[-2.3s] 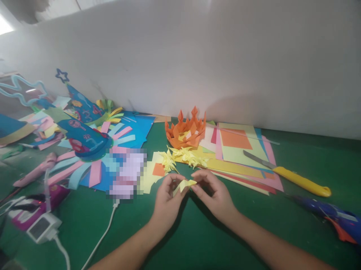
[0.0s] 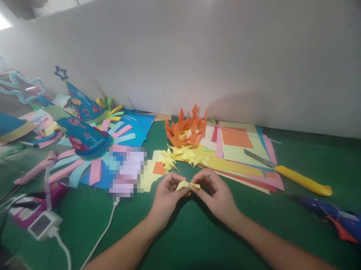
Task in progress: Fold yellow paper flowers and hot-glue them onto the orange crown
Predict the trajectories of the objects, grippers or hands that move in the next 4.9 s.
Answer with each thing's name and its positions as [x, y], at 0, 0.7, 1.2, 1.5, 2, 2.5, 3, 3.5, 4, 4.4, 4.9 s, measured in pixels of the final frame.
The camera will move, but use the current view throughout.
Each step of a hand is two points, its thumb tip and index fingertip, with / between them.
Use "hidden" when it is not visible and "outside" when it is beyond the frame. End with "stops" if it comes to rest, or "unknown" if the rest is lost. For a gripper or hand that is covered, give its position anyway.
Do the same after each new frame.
left hand: [192, 185]/[184, 183] [194, 186]/[187, 185] [192, 183]/[185, 183] [190, 182]/[184, 179] [190, 189]/[185, 183] [191, 185]/[183, 181] [190, 185]/[186, 183] [195, 187]/[188, 185] [191, 185]/[187, 181] [192, 185]/[187, 182] [185, 187]/[187, 185]
right hand: [193, 186]/[196, 183] [193, 186]/[191, 185] [192, 184]/[191, 182] [192, 187]/[190, 186] [194, 188]/[190, 185] [195, 188]/[192, 181] [194, 187]/[195, 180] [193, 186]/[201, 182] [194, 182]/[198, 185] [195, 180]/[197, 185] [193, 185]/[193, 184]

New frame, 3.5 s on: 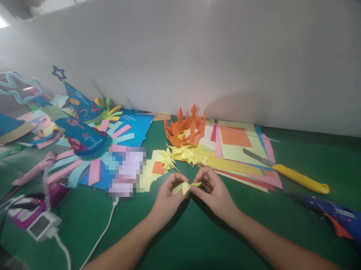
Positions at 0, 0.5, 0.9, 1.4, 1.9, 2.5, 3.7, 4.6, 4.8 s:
small folded yellow paper: [186, 187] [185, 183] [185, 185] [187, 188] [189, 190] [187, 182] [182, 181] [182, 183] [179, 174]
left hand: [194, 186]/[187, 184] [190, 184]/[186, 181] [191, 184]/[186, 182] [184, 187]/[186, 184] [184, 190]/[186, 184] [185, 180]/[183, 177] [188, 184]/[179, 174] [191, 186]/[182, 175] [185, 179]/[177, 173]
right hand: [192, 186]/[200, 181] [193, 181]/[197, 185] [194, 179]/[196, 184] [192, 185]/[192, 183] [195, 186]/[193, 188] [191, 184]/[194, 185] [194, 182]/[194, 186] [193, 180]/[193, 185] [190, 185]/[189, 183]

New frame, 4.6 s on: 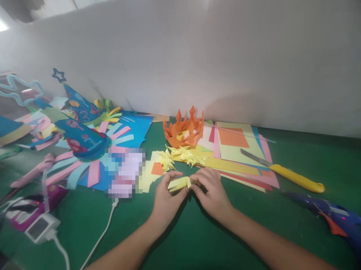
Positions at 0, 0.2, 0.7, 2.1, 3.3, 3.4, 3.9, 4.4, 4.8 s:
small folded yellow paper: [181, 183] [178, 175] [183, 177] [187, 184] [180, 181] stops
left hand: [190, 186]/[180, 175] [183, 179]/[176, 173] [187, 184]/[180, 180] [190, 191]/[186, 180] [189, 184]/[175, 176] [188, 182]/[175, 175] [188, 185]/[186, 183] [189, 184]/[187, 187] [190, 184]/[189, 186]
right hand: [191, 181]/[192, 186] [189, 185]/[188, 184] [192, 185]/[187, 179] [193, 183]/[194, 179] [191, 181]/[199, 177] [192, 181]/[200, 179] [188, 187]/[188, 182] [191, 185]/[190, 188] [191, 182]/[192, 187]

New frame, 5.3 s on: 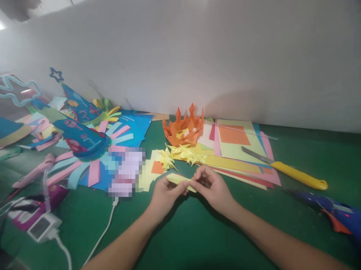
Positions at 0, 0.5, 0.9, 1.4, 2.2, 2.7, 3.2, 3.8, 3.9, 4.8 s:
small folded yellow paper: [180, 181] [182, 178] [184, 175] [185, 177] [187, 186] [187, 187] [187, 186] [191, 185] [188, 189] [190, 187]
left hand: [190, 181]/[186, 184] [187, 180]/[177, 170] [188, 180]/[186, 182] [188, 180]/[178, 181] [188, 177]/[183, 183] [189, 178]/[184, 185] [189, 179]/[184, 187] [190, 182]/[186, 186] [189, 180]/[186, 187] [192, 187]/[188, 189]
right hand: [191, 180]/[198, 180] [188, 181]/[193, 189] [188, 185]/[190, 189] [189, 185]/[197, 189] [191, 183]/[188, 176] [190, 183]/[188, 182] [191, 182]/[189, 183] [192, 185]/[190, 181] [191, 184]/[191, 182] [192, 185]/[192, 184]

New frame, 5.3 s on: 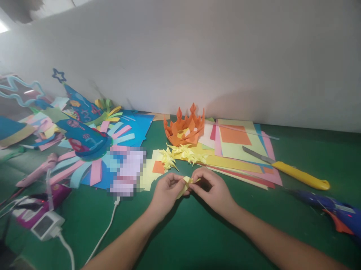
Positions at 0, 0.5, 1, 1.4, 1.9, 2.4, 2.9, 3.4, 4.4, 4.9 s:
small folded yellow paper: [186, 184] [185, 182] [183, 178] [181, 178] [182, 180] [179, 177] [178, 175] [177, 174] [177, 174] [184, 180]
left hand: [189, 179]/[184, 183] [188, 177]/[182, 178] [188, 177]/[180, 176] [185, 178]/[179, 176] [187, 181]/[181, 178] [184, 176]/[179, 174] [179, 175]/[176, 175] [178, 175]/[180, 169] [178, 171]/[179, 169] [188, 178]/[189, 180]
right hand: [191, 182]/[194, 184] [193, 184]/[188, 189] [193, 184]/[189, 180] [191, 188]/[187, 181] [193, 187]/[186, 190] [199, 182]/[190, 177] [187, 195]/[181, 174] [188, 195]/[178, 177] [191, 192]/[182, 188] [192, 182]/[190, 184]

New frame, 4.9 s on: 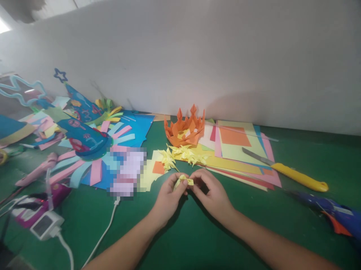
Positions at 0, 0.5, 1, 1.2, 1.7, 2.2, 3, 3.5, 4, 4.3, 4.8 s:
left hand: [189, 179]/[189, 180] [187, 181]/[187, 184] [188, 183]/[185, 180] [189, 185]/[184, 182] [191, 181]/[187, 183] [192, 184]/[187, 184] [189, 181]/[187, 183] [193, 187]/[191, 186] [193, 185]/[188, 188] [186, 185]/[183, 181] [190, 185]/[182, 179]
right hand: [192, 182]/[190, 185] [189, 184]/[190, 189] [190, 184]/[189, 184] [190, 185]/[188, 185] [192, 183]/[192, 185] [191, 184]/[191, 186] [193, 182]/[191, 184] [195, 181]/[197, 187] [193, 179]/[195, 188] [188, 190]/[186, 177] [191, 183]/[190, 188]

